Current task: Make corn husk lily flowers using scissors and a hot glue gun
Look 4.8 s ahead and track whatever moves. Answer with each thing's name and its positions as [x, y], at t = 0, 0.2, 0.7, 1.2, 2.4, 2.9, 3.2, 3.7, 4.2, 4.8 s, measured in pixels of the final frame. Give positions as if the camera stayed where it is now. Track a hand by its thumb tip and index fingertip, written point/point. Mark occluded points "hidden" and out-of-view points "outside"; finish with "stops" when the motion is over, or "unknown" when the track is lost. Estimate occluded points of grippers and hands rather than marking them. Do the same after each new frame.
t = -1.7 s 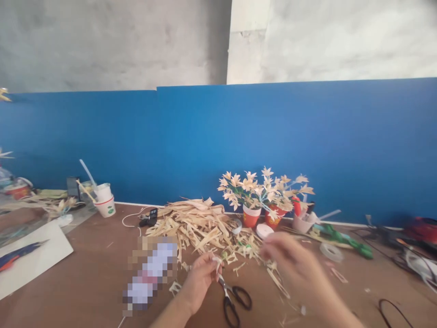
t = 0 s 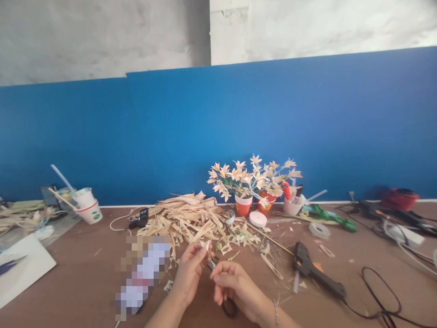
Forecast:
left hand: [207, 249]/[204, 249] [206, 248]/[203, 248] [208, 250]/[205, 251] [207, 250]/[204, 250] [209, 252]/[206, 252] [209, 253]/[208, 254] [209, 252]/[207, 254] [210, 254]/[209, 256] stops
right hand: [213, 277]/[212, 279] [215, 278]/[213, 280] [216, 278]/[214, 280] [216, 280]/[214, 281] [217, 278]/[214, 281] [214, 271]/[210, 276] [212, 277]/[209, 278] [214, 271]/[211, 273] stops

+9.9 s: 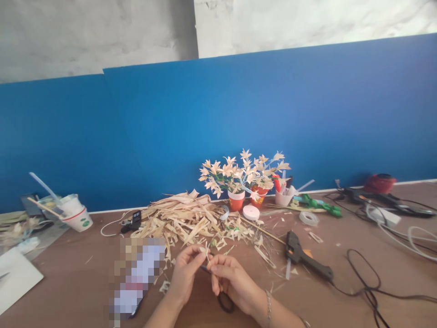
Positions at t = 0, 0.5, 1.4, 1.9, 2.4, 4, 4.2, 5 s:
corn husk lily flower: [206, 251] [207, 249] [206, 250] [210, 248] [238, 246] stops
thin corn husk strip: hidden hidden hidden hidden [212, 253] [225, 251] [227, 255] [225, 252]
left hand: [206, 253]/[206, 254] [206, 253]/[204, 244] [211, 254]/[212, 261] [212, 254]/[212, 263] [213, 255]/[213, 262] [236, 259]/[232, 262] [237, 263]/[232, 266] [221, 252]/[221, 248]
right hand: [210, 266]/[209, 270] [211, 263]/[210, 267] [210, 261]/[210, 269] [206, 267]/[209, 272] [213, 257]/[214, 257] [225, 246]/[229, 252] [227, 248]/[230, 256] [226, 253]/[228, 258]

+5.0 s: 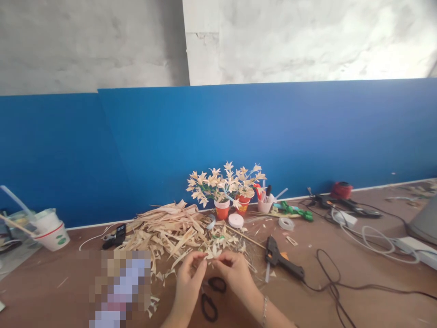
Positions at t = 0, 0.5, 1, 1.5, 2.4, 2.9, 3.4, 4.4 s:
black hot glue gun: [279, 259] [279, 259] [279, 259] [279, 259] [278, 253] [281, 249] [281, 248] [235, 260]
left hand: [206, 260]/[206, 257] [206, 260]/[206, 266] [218, 267]/[216, 268] [213, 262]/[212, 266] [214, 263]/[215, 261] [214, 263]/[214, 263] [215, 264]/[215, 262] [211, 259]/[211, 260]
right hand: [211, 262]/[214, 267] [211, 274]/[209, 283] [214, 261]/[216, 265] [250, 257]/[248, 258] [288, 261]/[280, 252] [281, 253]/[282, 249] [285, 255]/[281, 253] [237, 266]/[240, 268]

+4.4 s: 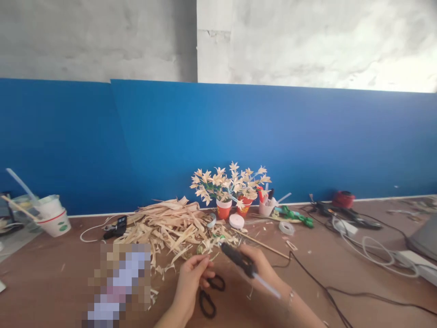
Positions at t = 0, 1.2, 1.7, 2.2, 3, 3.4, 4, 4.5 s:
black hot glue gun: [239, 260] [228, 265] [223, 266] [224, 266] [224, 268] [224, 268] [224, 267] [231, 260]
right hand: [236, 266]/[239, 268] [223, 268]/[224, 268] [223, 272]/[224, 272] [224, 271]/[226, 275] [224, 273]/[226, 277] [227, 273]/[226, 277] [226, 273]/[226, 276] [231, 264]/[231, 263]

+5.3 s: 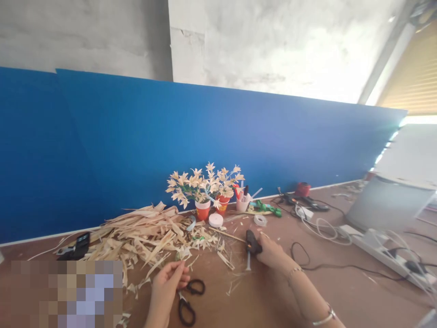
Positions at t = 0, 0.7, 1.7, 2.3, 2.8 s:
corn husk lily flower: [195, 244] [196, 236] [186, 258] [187, 251] [187, 250]
right hand: [262, 255]/[258, 244] [202, 238]/[197, 240] [187, 259]/[191, 258] [183, 261]/[193, 249] [184, 261]/[192, 250]

